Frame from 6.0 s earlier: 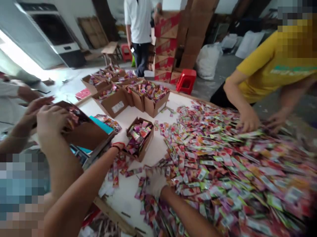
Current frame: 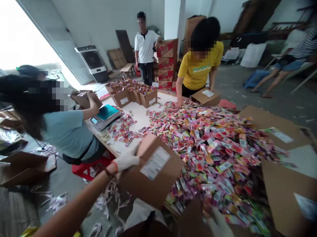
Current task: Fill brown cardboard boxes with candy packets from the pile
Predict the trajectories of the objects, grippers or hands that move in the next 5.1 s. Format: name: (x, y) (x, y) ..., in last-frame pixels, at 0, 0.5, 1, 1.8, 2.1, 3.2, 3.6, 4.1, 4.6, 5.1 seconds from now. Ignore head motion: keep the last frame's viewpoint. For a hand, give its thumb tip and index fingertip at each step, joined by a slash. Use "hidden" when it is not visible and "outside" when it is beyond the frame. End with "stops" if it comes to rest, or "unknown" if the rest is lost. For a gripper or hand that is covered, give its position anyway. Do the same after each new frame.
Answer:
brown cardboard box with white label: (151, 170) (135, 144) (136, 143) (137, 141) (140, 146) (127, 131) (132, 126) (132, 126) (131, 142) (133, 144)
handful of candy packets: hidden hidden hidden hidden hidden hidden hidden (152, 121) (137, 146) hidden
left hand: (146, 162)/(143, 147) (128, 144)/(129, 146) (128, 145)/(128, 147) (130, 146)/(132, 148) (132, 143)/(133, 144) (128, 131)/(131, 131) unknown

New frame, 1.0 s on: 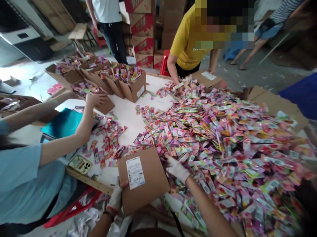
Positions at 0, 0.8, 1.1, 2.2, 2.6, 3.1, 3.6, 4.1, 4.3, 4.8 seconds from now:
brown cardboard box with white label: (143, 179) (145, 177) (152, 182) (132, 196) (137, 173) (137, 173) (142, 196) (144, 196) stops
handful of candy packets: hidden hidden hidden hidden hidden (163, 140) (151, 195) hidden hidden hidden
left hand: (129, 181)/(129, 179) (134, 186)/(137, 181) (134, 173)/(135, 172) (128, 174)/(132, 169) unknown

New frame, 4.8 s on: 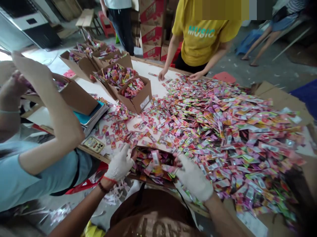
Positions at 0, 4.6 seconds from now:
brown cardboard box with white label: (154, 167) (129, 124)
left hand: (134, 154)/(132, 147) outside
right hand: (178, 164)/(176, 154) outside

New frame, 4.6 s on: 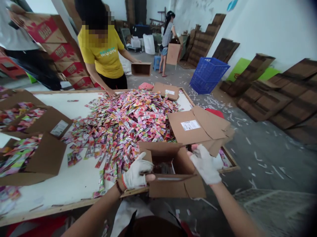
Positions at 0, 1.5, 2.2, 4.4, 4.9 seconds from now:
brown cardboard box with white label: (170, 169) (101, 169) (93, 175) (94, 170) (97, 168)
left hand: (155, 177)/(149, 181) (89, 172)/(87, 150) (73, 177)/(76, 173) (65, 166)/(66, 160) (77, 158)/(80, 150)
right hand: (188, 155)/(190, 148) (150, 154)/(149, 150) (125, 154)/(131, 149) (87, 173)/(82, 167) (121, 143)/(116, 143)

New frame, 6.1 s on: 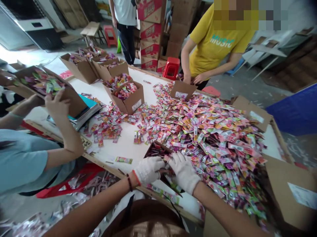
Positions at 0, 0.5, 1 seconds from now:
left hand: (161, 170)/(164, 167) (150, 148)/(150, 151) (122, 164)/(125, 162)
right hand: (172, 170)/(166, 158) (201, 162)/(198, 160) (181, 177)/(172, 168)

